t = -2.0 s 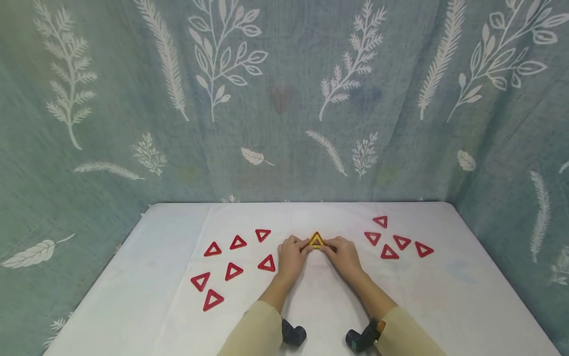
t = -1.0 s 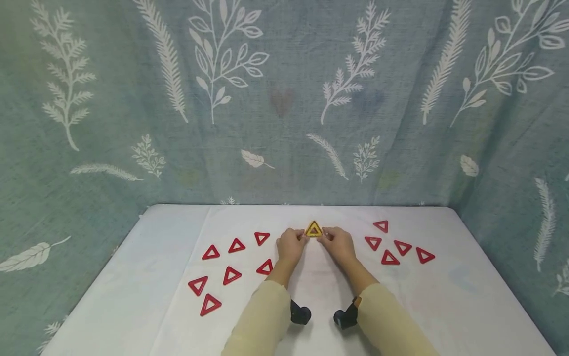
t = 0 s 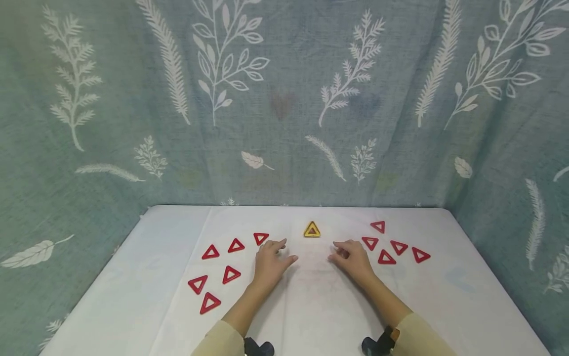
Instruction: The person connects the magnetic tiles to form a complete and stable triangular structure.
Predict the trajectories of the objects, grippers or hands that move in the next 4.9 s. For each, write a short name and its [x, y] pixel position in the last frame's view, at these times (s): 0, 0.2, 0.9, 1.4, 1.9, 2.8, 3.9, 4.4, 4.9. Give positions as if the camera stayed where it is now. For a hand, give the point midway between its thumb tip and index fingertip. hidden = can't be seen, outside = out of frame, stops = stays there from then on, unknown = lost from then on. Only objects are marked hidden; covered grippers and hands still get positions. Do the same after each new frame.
red triangular magnetic tile: [265, 267] [265, 267] [265, 267] [267, 268] [274, 274] [288, 292] [302, 301] [306, 303] [318, 306]
red triangular magnetic tile: [386, 258] [386, 258] [386, 258] [386, 257] [380, 261] [363, 277] [342, 302] [334, 306] [332, 305]
left hand: [282, 248] [275, 254] [252, 266] [259, 267] [265, 274] [279, 290] [293, 302] [297, 302] [308, 305]
right hand: [320, 250] [323, 254] [360, 256] [375, 256] [370, 260] [354, 277] [331, 300] [325, 304] [323, 303]

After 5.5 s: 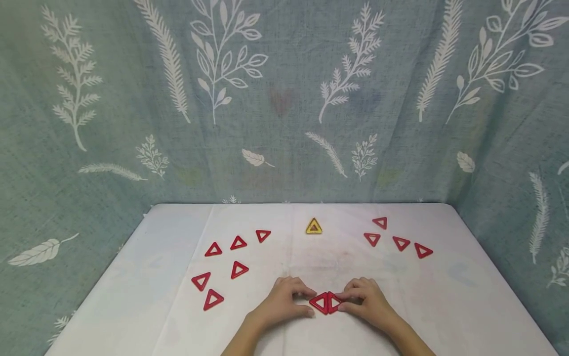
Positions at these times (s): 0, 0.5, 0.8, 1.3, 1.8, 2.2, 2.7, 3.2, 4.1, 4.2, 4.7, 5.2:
red triangular magnetic tile: [212, 299] [212, 299] [212, 299] [212, 299] [212, 299] [212, 299] [213, 301] [224, 303] [245, 299] [246, 298] [258, 293] [274, 288]
left hand: [305, 302] [290, 303] [271, 302] [236, 298] [207, 295] [200, 296] [204, 301] [213, 304] [232, 300] [234, 299] [246, 294] [261, 289]

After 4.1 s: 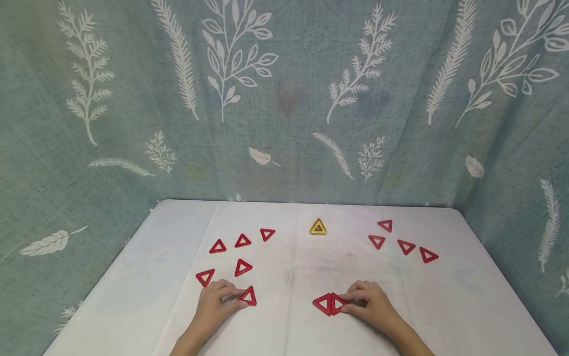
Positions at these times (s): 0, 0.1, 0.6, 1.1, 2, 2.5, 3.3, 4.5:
red triangular magnetic tile: [249, 297] [250, 296] [262, 291] [278, 287] [308, 287] [314, 288] [318, 291] [319, 287]
left hand: [236, 297] [238, 296] [249, 292] [265, 287] [295, 284] [299, 283] [303, 282] [240, 265]

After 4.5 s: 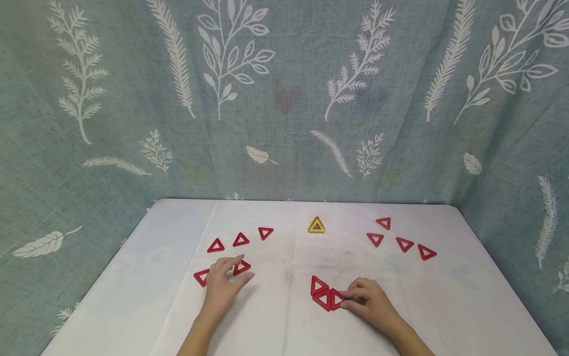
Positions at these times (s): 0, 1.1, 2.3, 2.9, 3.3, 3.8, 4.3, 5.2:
red triangular magnetic tile: [241, 266] [247, 270] [278, 285] [296, 290] [303, 292] [309, 298] [314, 297] [315, 304]
left hand: [238, 264] [237, 269] [269, 285] [286, 288] [294, 292] [300, 298] [303, 300] [302, 282]

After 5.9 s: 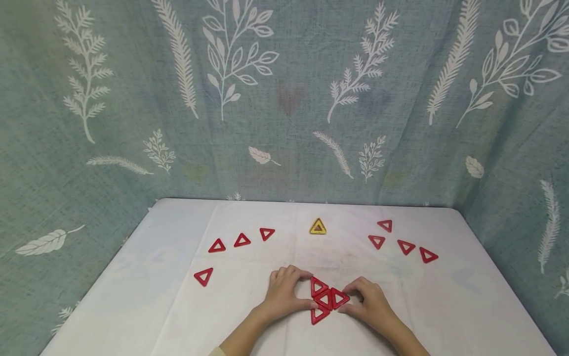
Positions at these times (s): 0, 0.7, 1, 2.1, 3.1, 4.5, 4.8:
red triangular magnetic tile: [339, 299] [336, 298] [334, 298] [330, 297] [327, 299] [321, 300] [321, 299]
red triangular magnetic tile: [318, 313] [317, 315] [317, 315] [317, 315] [310, 306] [312, 294] [316, 294]
left hand: [304, 289] [302, 286] [302, 289] [308, 296] [301, 304] [301, 290] [305, 294]
right hand: [328, 298] [328, 297] [325, 295] [320, 296] [317, 292] [316, 299] [316, 300]

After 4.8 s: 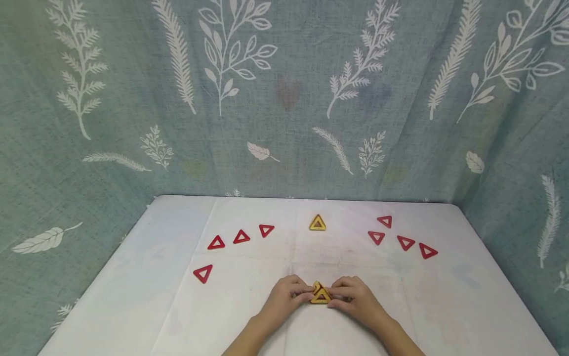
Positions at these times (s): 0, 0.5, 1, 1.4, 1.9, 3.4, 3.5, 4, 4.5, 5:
red triangular magnetic tile: [318, 296] [318, 294] [318, 291] [319, 286] [318, 276] [317, 244] stops
red triangular magnetic tile: [321, 296] [320, 294] [320, 292] [320, 286] [319, 276] [318, 244] stops
red triangular magnetic tile: [319, 290] [319, 290] [319, 287] [319, 282] [318, 272] [317, 241] stops
red triangular magnetic tile: [316, 291] [314, 291] [315, 288] [315, 283] [315, 273] [314, 242] stops
left hand: [304, 291] [304, 295] [303, 294] [302, 289] [302, 277] [300, 244] [301, 243] [299, 240] [290, 243] [279, 257]
right hand: [315, 297] [315, 298] [315, 297] [315, 290] [313, 277] [312, 245] [312, 244] [312, 242] [318, 240] [331, 246]

